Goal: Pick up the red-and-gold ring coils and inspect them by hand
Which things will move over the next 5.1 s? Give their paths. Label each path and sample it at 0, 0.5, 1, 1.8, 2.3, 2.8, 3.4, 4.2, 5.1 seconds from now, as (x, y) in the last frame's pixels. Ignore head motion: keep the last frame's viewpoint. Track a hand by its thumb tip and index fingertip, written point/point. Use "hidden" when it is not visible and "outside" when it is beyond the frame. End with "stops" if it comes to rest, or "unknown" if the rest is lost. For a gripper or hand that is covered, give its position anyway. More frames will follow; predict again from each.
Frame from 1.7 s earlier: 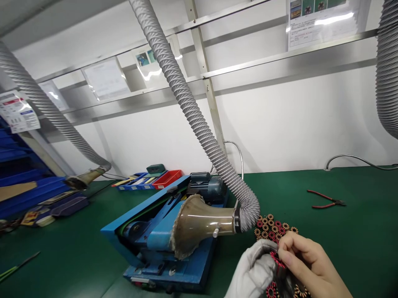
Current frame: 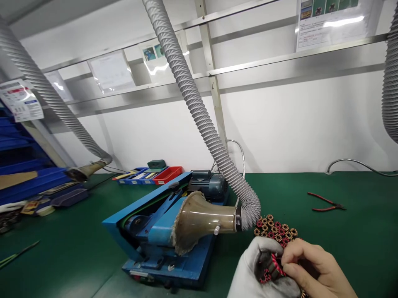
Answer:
red-and-gold ring coil: hidden (277, 257) (278, 255) (273, 256) (278, 261) (286, 267) (268, 263) (260, 266) (274, 265)

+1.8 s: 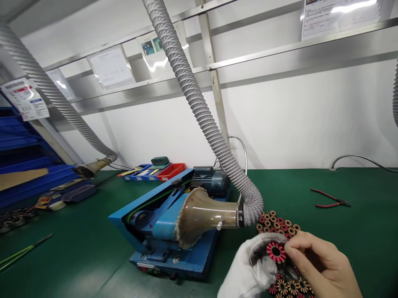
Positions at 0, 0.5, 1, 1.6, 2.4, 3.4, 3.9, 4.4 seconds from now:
red-and-gold ring coil: (276, 252) (281, 257) (290, 265) (271, 259) (263, 262) (277, 262) (282, 270) (278, 258)
left hand: (276, 260)/(280, 237) (276, 254)/(279, 250) (292, 256)/(291, 261) (281, 258)/(281, 264) (268, 264)/(274, 267) (277, 249)/(281, 254) (277, 246)/(284, 249) (288, 260)/(286, 257)
right hand: (284, 245)/(284, 260) (290, 248)/(278, 234) (289, 256)/(285, 263) (281, 238)/(289, 263) (282, 253)/(275, 262) (280, 252)/(275, 264) (289, 254)/(278, 241) (292, 256)/(286, 267)

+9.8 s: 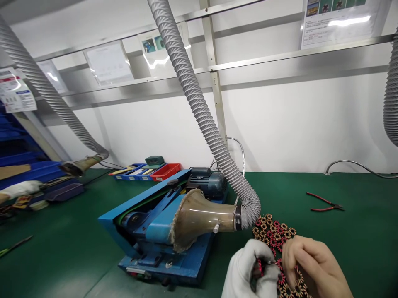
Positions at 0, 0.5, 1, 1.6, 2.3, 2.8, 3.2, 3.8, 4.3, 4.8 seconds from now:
red-and-gold ring coil: hidden hidden hidden (258, 253) (264, 246) (266, 238) (267, 236) (263, 252) (269, 239) (265, 251)
right hand: (287, 247)/(290, 278) (281, 251)/(290, 275) (279, 262)/(277, 268) (282, 243)/(284, 262) (262, 248)/(263, 235) (269, 237)/(264, 228) (269, 238)/(264, 228) (263, 246)/(258, 240) (276, 233)/(266, 231) (268, 241)/(259, 234)

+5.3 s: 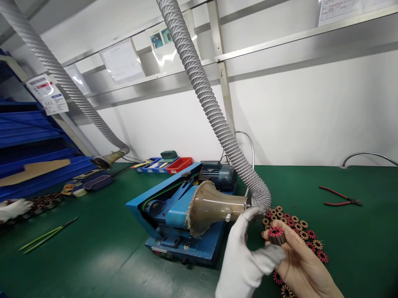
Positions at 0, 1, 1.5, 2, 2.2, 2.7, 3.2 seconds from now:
red-and-gold ring coil: (277, 235) (277, 235) (279, 235) (282, 234) (277, 239) (270, 245) (271, 242)
left hand: (274, 244)/(260, 211) (275, 251)/(266, 214) (275, 261)/(286, 243) (254, 242)/(250, 217) (271, 248)/(279, 225) (241, 227)/(237, 229) (266, 227)/(267, 234)
right hand: (283, 227)/(274, 222) (285, 227)/(274, 225) (268, 254)/(265, 225) (290, 234)/(280, 220) (283, 241)/(276, 227) (278, 247)/(269, 238) (276, 238)/(269, 231)

